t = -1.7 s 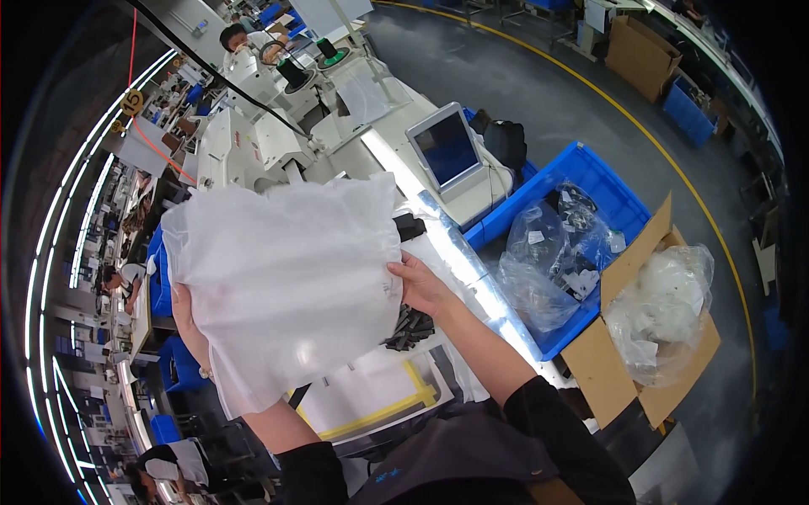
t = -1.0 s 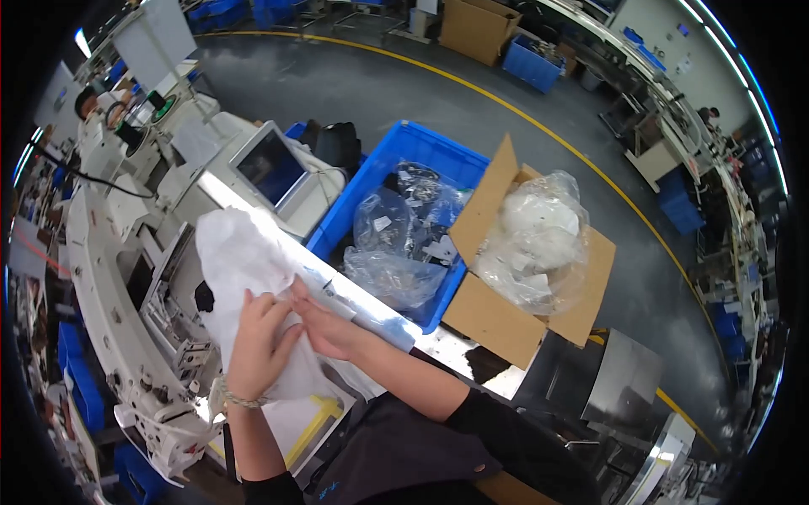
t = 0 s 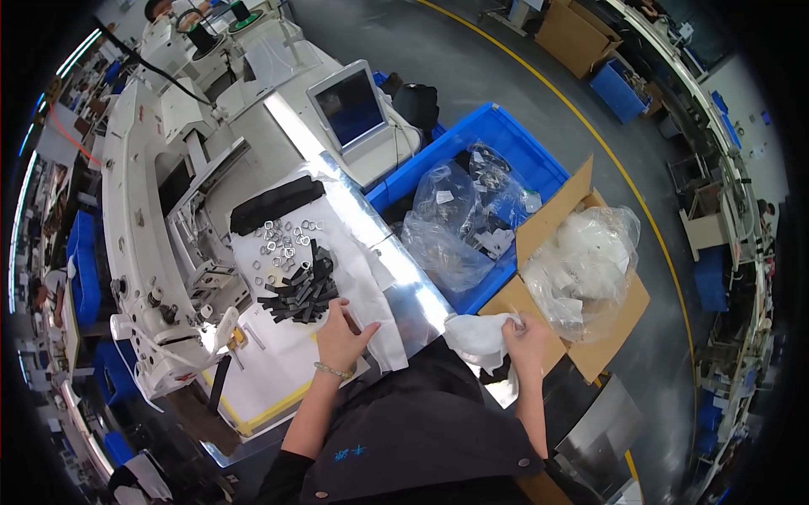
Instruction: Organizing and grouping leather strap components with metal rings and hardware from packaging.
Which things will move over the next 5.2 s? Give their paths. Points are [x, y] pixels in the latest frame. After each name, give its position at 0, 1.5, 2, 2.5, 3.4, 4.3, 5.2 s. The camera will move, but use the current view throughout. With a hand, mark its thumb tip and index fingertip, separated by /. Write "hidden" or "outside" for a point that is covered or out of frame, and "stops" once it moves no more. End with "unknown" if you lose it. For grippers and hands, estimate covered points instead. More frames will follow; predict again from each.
white wrapping sheet: [480, 338] [503, 304] [503, 304] [503, 304] [477, 305] [520, 332] [554, 329]
white wrapping sheet: [293, 250] [285, 286] [267, 281] [232, 275] [195, 286] [462, 347] [542, 313]
left hand: [376, 325]/[347, 306] [247, 278]/[238, 249] [210, 269]/[205, 239] [184, 261]/[180, 230] [170, 358]/[175, 353] [448, 380]/[480, 362] [524, 333]/[539, 302]
right hand: [512, 321]/[518, 325] [282, 264]/[278, 242] [287, 250]/[285, 236] [279, 242]/[278, 228] [477, 326]/[469, 274] [502, 361]/[495, 336] [545, 322]/[538, 295]

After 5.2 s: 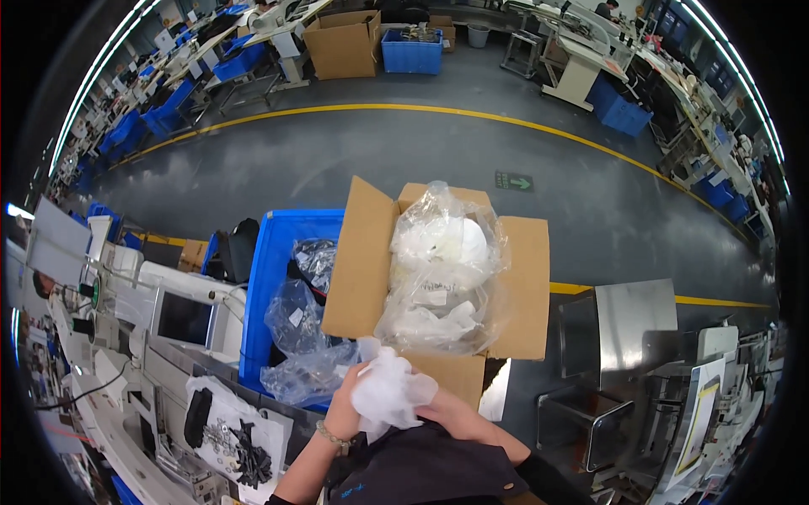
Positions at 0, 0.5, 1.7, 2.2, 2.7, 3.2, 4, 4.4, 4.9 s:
white wrapping sheet: [404, 391] [487, 215] hidden hidden hidden hidden hidden hidden hidden
white wrapping sheet: [377, 391] [473, 180] hidden hidden hidden hidden hidden hidden hidden
clear plastic bag of crumpled white wrappers: [442, 240] [450, 240] [263, 202] [293, 256] [299, 248] stops
open clear plastic bag with green label: [436, 316] [436, 316] [436, 316] [425, 316] [432, 340] stops
left hand: [391, 406]/[384, 372] [469, 224]/[473, 215] [230, 218]/[215, 196] [325, 310]/[316, 268] [391, 267]/[387, 248] [422, 303]/[408, 271] [417, 292]/[405, 272] [410, 290]/[408, 287] [415, 303]/[420, 300]
right hand: [392, 392]/[379, 367] [496, 249]/[506, 239] [294, 167]/[288, 178] [417, 271]/[425, 254] [422, 374]/[432, 362] [424, 369]/[432, 348] [464, 316]/[467, 297] [463, 320]/[465, 304] [456, 301]/[449, 280]

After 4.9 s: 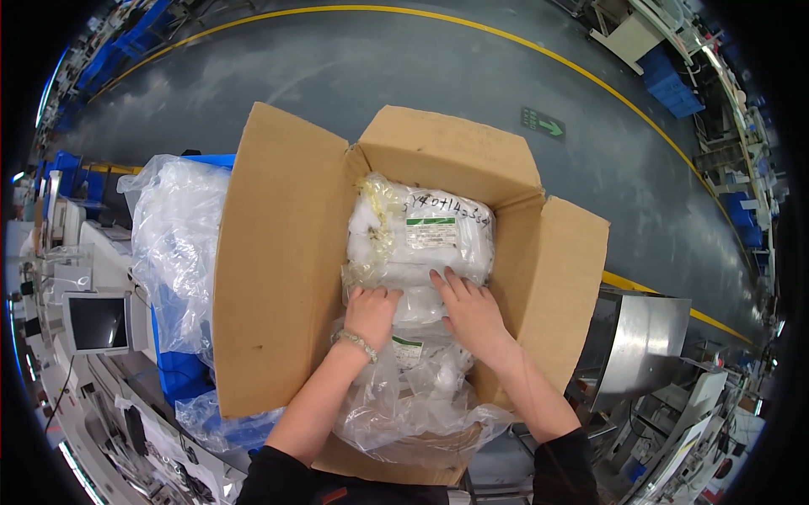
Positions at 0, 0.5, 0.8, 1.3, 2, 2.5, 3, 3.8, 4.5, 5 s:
labelled plastic bag of white packets with handwriting: [420, 250] [424, 250] [424, 251] [413, 246] [401, 252] [396, 254] [402, 250] [432, 258] [436, 259] [442, 251]
left hand: [387, 309]/[395, 302] [371, 306]/[377, 273] [372, 307]/[382, 285] [397, 328]/[409, 306] [404, 314]/[397, 304] [407, 311]/[402, 303] [406, 268]/[409, 248] [396, 205]/[397, 202] [402, 201]/[395, 205] [411, 262]/[411, 249]
right hand: [451, 314]/[445, 281] [451, 341]/[439, 312] [452, 330]/[441, 316] [391, 271]/[382, 252] [430, 258]/[417, 250] [417, 243]/[405, 239] [454, 259]/[443, 256] [491, 224]/[490, 222] [517, 271]/[520, 269] [455, 289]/[437, 267]

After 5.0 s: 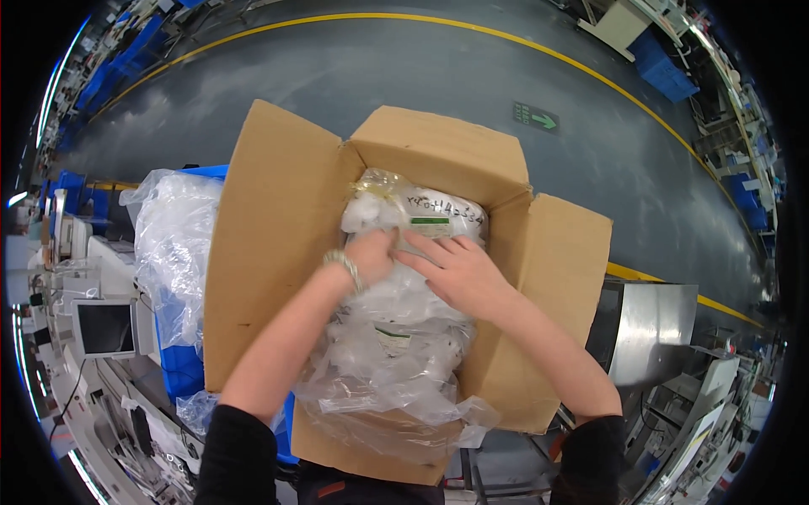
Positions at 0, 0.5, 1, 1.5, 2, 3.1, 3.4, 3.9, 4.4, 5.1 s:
white wrapping sheet: hidden hidden hidden hidden hidden hidden hidden [335, 329] [215, 424] [174, 485]
labelled plastic bag of white packets with handwriting: [412, 242] [406, 249] [400, 250] [402, 248] [406, 252] [405, 248] [405, 248] [387, 242] [383, 261] [383, 261]
left hand: [394, 258]/[395, 246] [384, 292]/[383, 286] [401, 295]/[409, 288] [411, 297]/[395, 275] [396, 323]/[388, 298] [404, 292]/[402, 271] [412, 281]/[414, 266] [328, 323]/[333, 302] [233, 476]/[206, 440] [172, 488]/[166, 472]
right hand: [436, 282]/[414, 259] [435, 258]/[422, 257] [453, 231]/[434, 235] [466, 223]/[452, 226] [473, 231]/[462, 233] [458, 234]/[451, 232] [454, 234]/[448, 231] [435, 240]/[422, 226] [224, 459]/[219, 416] [172, 489]/[183, 494]

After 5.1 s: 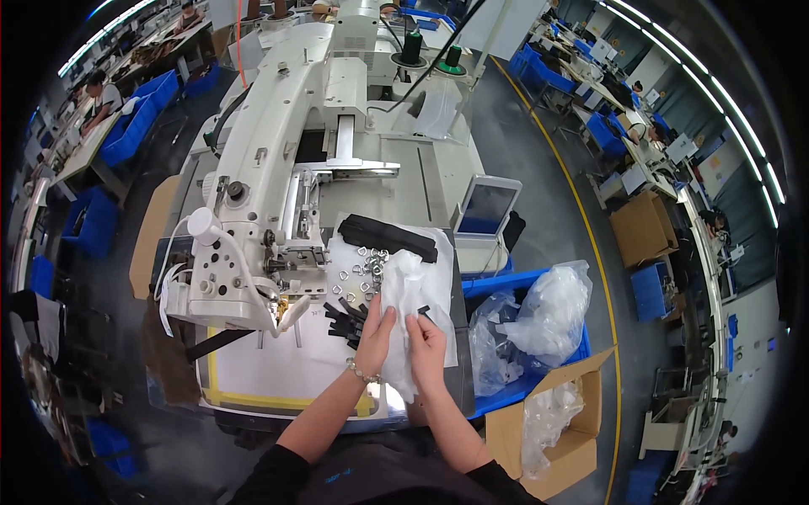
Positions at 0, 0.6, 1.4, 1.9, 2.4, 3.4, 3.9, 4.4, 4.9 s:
white wrapping sheet: [402, 316] [416, 296] [417, 286] [421, 268] [419, 245] [374, 280] [416, 250] [432, 234] [447, 205]
left hand: [393, 311]/[387, 290] [386, 268]/[403, 260] [378, 256]/[398, 251] [377, 255]/[399, 246] [365, 251]/[388, 241] [353, 259]/[375, 248] [365, 251]/[383, 235] [365, 257]/[380, 241] [357, 261]/[374, 248]
right hand: [409, 319]/[403, 332] [436, 271]/[428, 283] [436, 281]/[438, 280] [446, 228]/[439, 232] [449, 199]/[446, 206] [397, 283]/[388, 272] [450, 193]/[446, 199] [474, 171]/[468, 170] [488, 127]/[484, 134]

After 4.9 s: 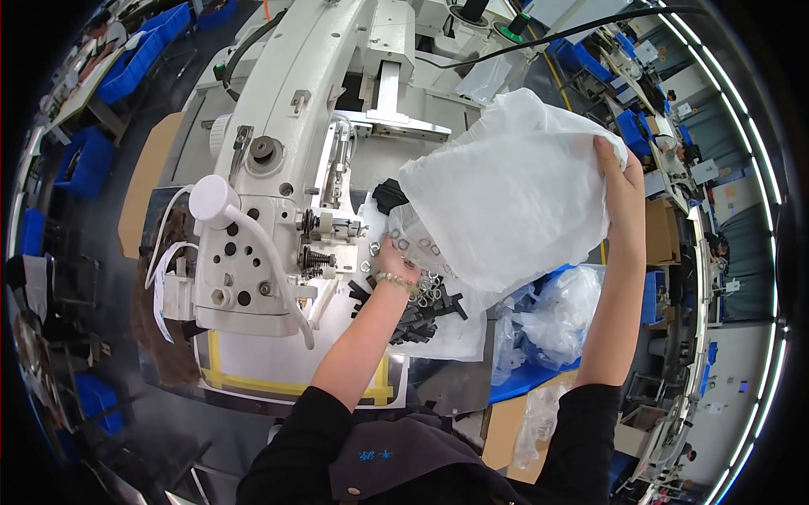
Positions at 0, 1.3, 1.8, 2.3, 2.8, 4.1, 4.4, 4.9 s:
white wrapping sheet: [512, 196] [473, 166] [510, 156] [601, 234] [568, 353] [528, 363] [536, 380] [537, 375]
labelled plastic bag of white packets with handwriting: hidden hidden hidden hidden hidden [588, 410] [576, 401] [573, 398]
left hand: [386, 230]/[407, 218] [399, 221]/[421, 213] [410, 230]/[417, 227] [475, 286]/[480, 271] [488, 326]/[506, 324] [520, 379]/[530, 363] [528, 391]/[547, 365] [531, 384]/[544, 365]
right hand: [597, 137]/[584, 138] [602, 62]/[588, 68] [650, 74]/[635, 78] [699, 274]/[692, 263] [600, 402]/[602, 396] [565, 420]/[564, 424] [547, 383]/[552, 383] [530, 373]/[540, 373]

